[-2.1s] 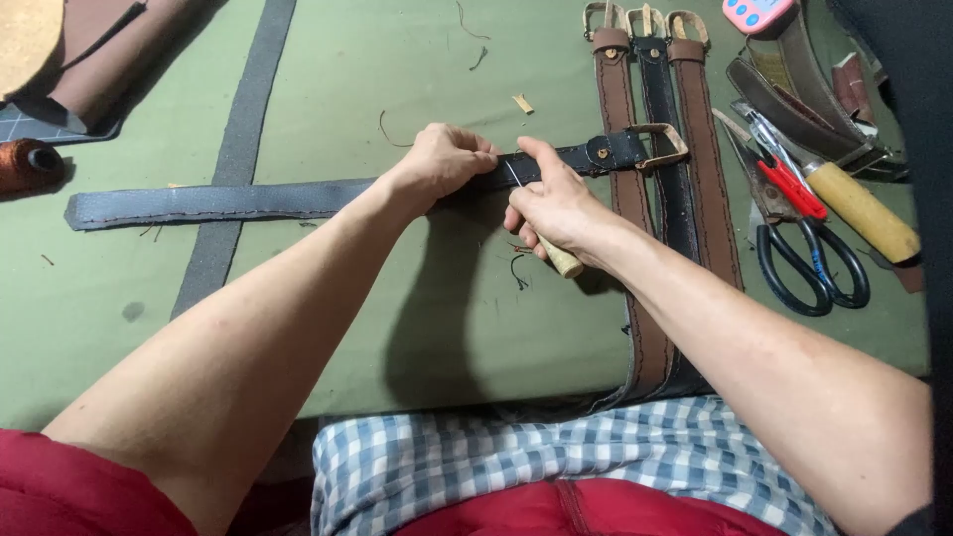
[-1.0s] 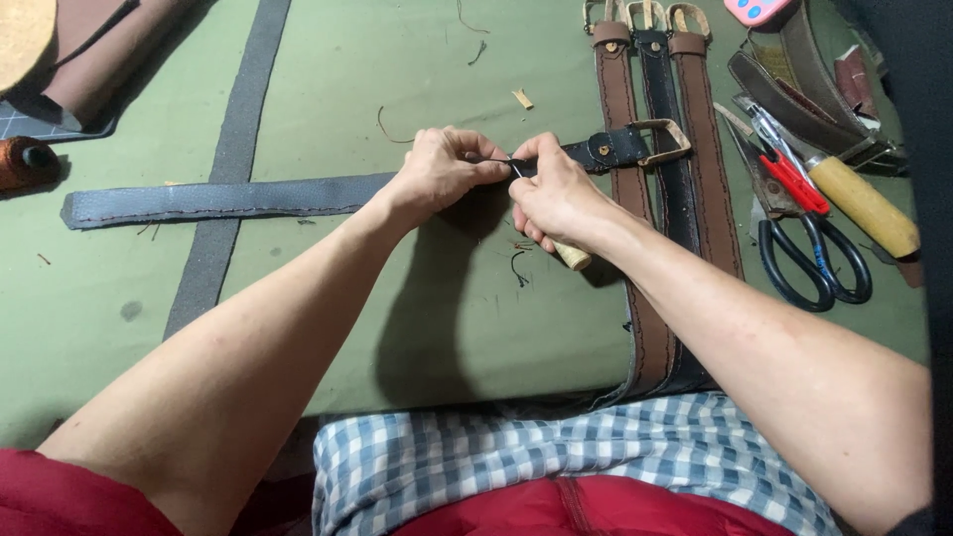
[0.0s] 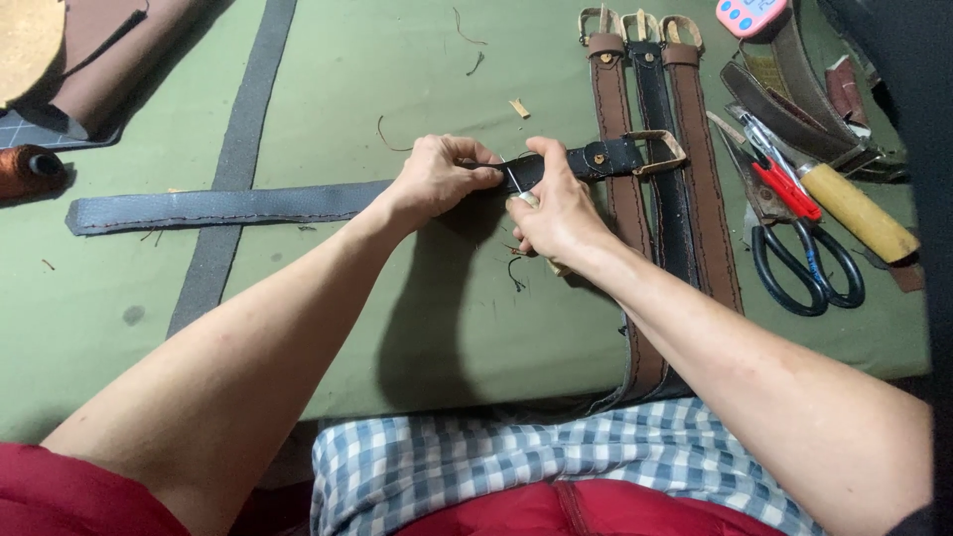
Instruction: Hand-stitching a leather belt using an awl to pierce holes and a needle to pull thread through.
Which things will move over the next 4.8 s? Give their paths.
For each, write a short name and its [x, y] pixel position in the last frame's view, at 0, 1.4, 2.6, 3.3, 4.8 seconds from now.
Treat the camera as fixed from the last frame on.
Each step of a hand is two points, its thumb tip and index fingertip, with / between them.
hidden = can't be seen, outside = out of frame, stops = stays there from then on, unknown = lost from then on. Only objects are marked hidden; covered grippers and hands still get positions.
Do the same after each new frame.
black leather belt with buckle: [372, 197] [405, 194] [374, 196] stops
left hand: [504, 185]/[497, 175] [517, 142]/[504, 134] [505, 167]/[500, 161] [496, 166]/[496, 165] [498, 158]/[496, 167]
right hand: [519, 204]/[535, 144] [518, 207]/[556, 142] [514, 206]/[540, 159] [526, 182]/[514, 171] [519, 188]/[512, 146]

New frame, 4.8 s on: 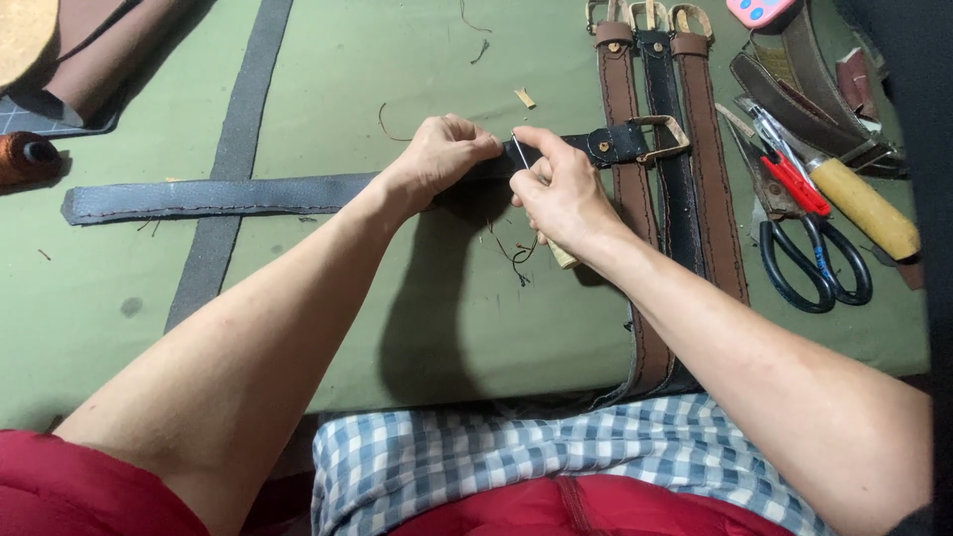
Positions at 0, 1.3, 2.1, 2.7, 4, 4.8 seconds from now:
awl with pale wooden handle: [548, 223] [807, 169] [744, 174] stops
needle with brown thread: [502, 156] [539, 170] [533, 159] [532, 158] [519, 154] [521, 150]
right hand: [526, 181]/[519, 138] [776, 142]/[808, 80] [536, 160]/[544, 156] [544, 161]/[539, 167] [524, 148]/[525, 153] [525, 148]/[524, 152]

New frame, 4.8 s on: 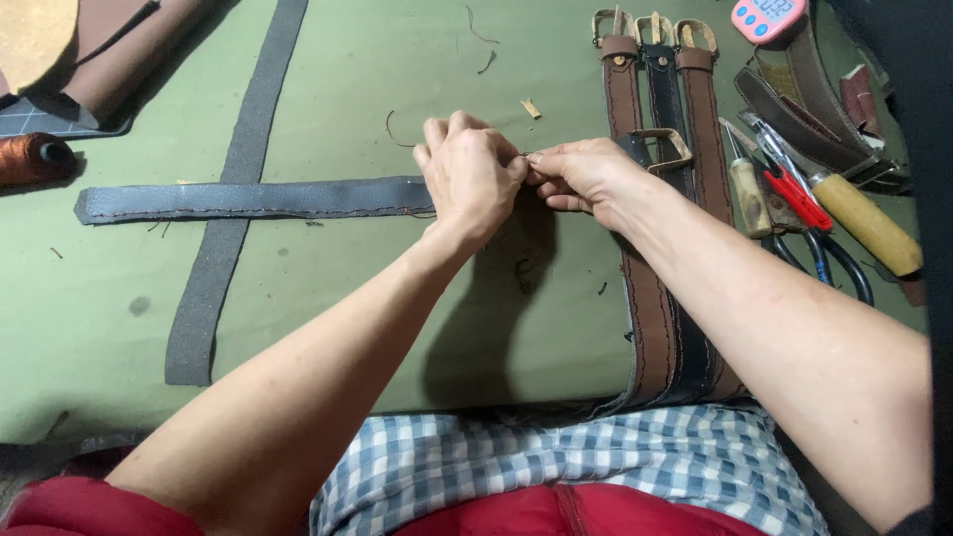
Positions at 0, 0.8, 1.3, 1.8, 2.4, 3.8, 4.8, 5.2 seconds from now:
needle with brown thread: [527, 161] [526, 160] [525, 158] [523, 159] [522, 159] [524, 155] [489, 152] [446, 147]
left hand: [520, 165]/[514, 164] [526, 159]/[500, 163] [530, 154]/[508, 163] [520, 167]/[515, 156] [515, 166]/[508, 165] [510, 164]/[500, 168] [470, 142]/[475, 139] [416, 128]/[432, 129]
right hand: [531, 159]/[530, 163] [535, 170]/[529, 162] [520, 167]/[522, 161] [523, 164]/[526, 163] [526, 160]/[528, 160] [553, 166]/[550, 157] [531, 175]/[542, 175] [529, 175]/[542, 179]

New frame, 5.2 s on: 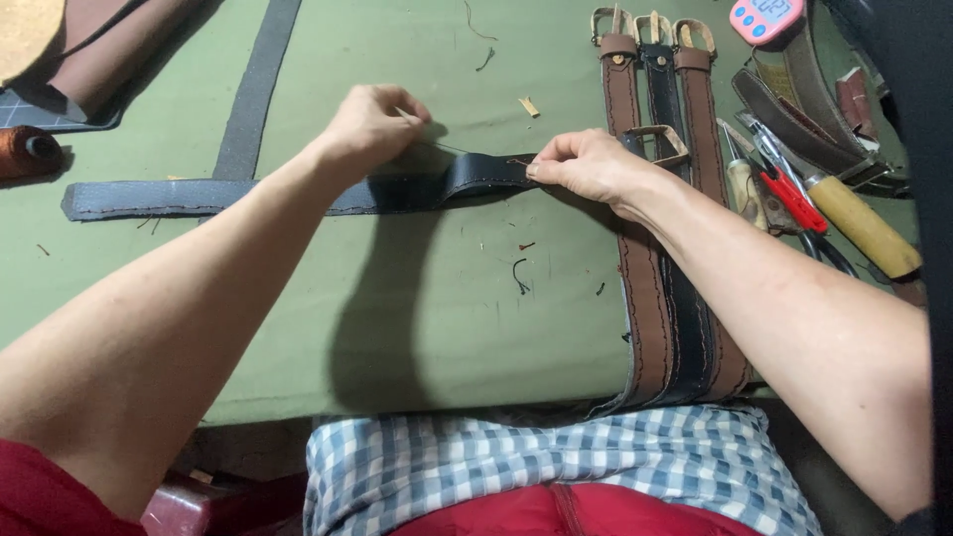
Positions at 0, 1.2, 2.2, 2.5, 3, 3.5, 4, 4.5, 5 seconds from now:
needle with brown thread: [444, 144] [424, 153] [379, 167] [418, 163] [509, 168] [501, 166] [500, 165] [517, 164] [387, 144]
left hand: [413, 125]/[429, 126] [404, 132]/[392, 134] [326, 188]/[322, 183] [373, 158]/[389, 156] [505, 172]/[484, 168] [482, 168]/[481, 175] [483, 165]/[482, 173] [506, 159]/[506, 155] [280, 122]/[291, 126]
right hand: [528, 173]/[540, 177] [539, 174]/[541, 155] [545, 174]/[544, 155] [539, 171]/[540, 157] [544, 172]/[544, 158] [525, 167]/[540, 159] [519, 167]/[536, 166] [520, 172]/[536, 161] [512, 164]/[542, 160]

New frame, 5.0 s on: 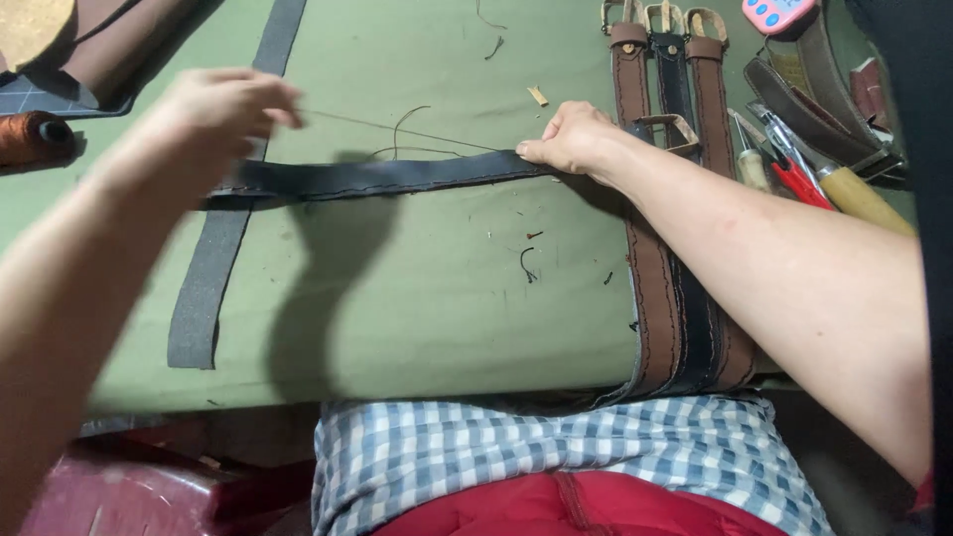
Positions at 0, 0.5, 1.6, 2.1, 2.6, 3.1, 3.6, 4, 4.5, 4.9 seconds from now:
black leather belt with buckle: [381, 179] [384, 173] [381, 178] [387, 179] [384, 179] [381, 180] [390, 180] [401, 182] [420, 170] [410, 173]
needle with brown thread: [393, 128] [427, 137] [409, 115] [449, 137] [382, 121] stops
left hand: [287, 103]/[298, 109] [428, 143]/[380, 121] [266, 67]/[298, 77] [462, 111]/[454, 113] [488, 162]/[482, 160] [508, 161]/[486, 164] [504, 183]/[496, 156] [528, 185]/[520, 151] [334, 240]/[306, 178] [260, 202]/[269, 166]
right hand: [517, 150]/[547, 147] [523, 148]/[549, 146] [519, 148]/[547, 147] [548, 127]/[553, 150] [557, 140]/[552, 146] [639, 144]/[649, 101] [605, 181]/[603, 141] [634, 179]/[627, 140] [518, 200]/[536, 134] [513, 203]/[531, 140]

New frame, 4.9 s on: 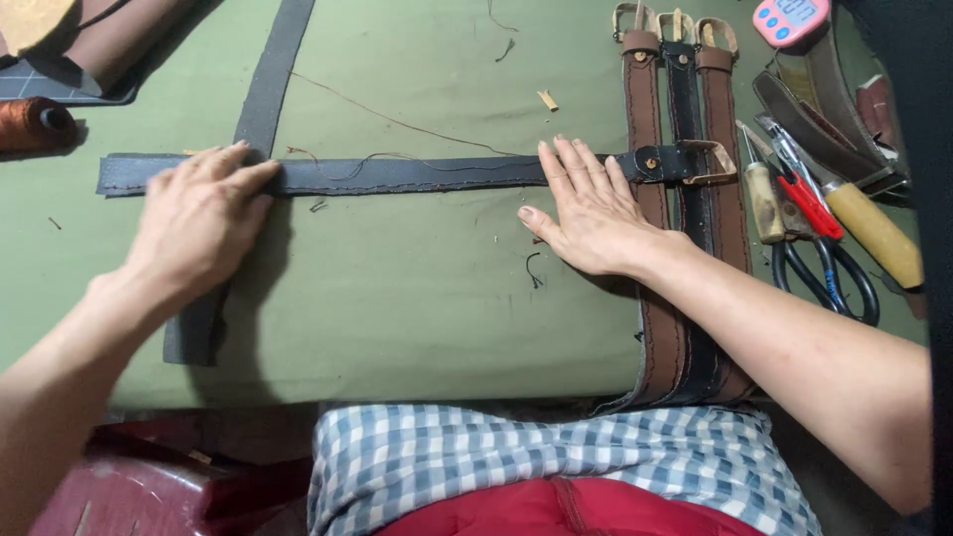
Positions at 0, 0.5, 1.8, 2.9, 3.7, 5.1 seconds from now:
needle with brown thread: [402, 124] [402, 124] [469, 141] [445, 127] [423, 125] [543, 148]
left hand: [267, 198]/[277, 162] [280, 196]/[261, 142] [453, 138]/[465, 137] [522, 158]/[514, 156] [493, 149]/[495, 129] [533, 155]/[529, 150]
right hand: [524, 208]/[543, 144] [524, 194]/[537, 145] [526, 194]/[548, 126] [558, 187]/[568, 146] [562, 174]/[559, 159] [555, 181]/[569, 143]

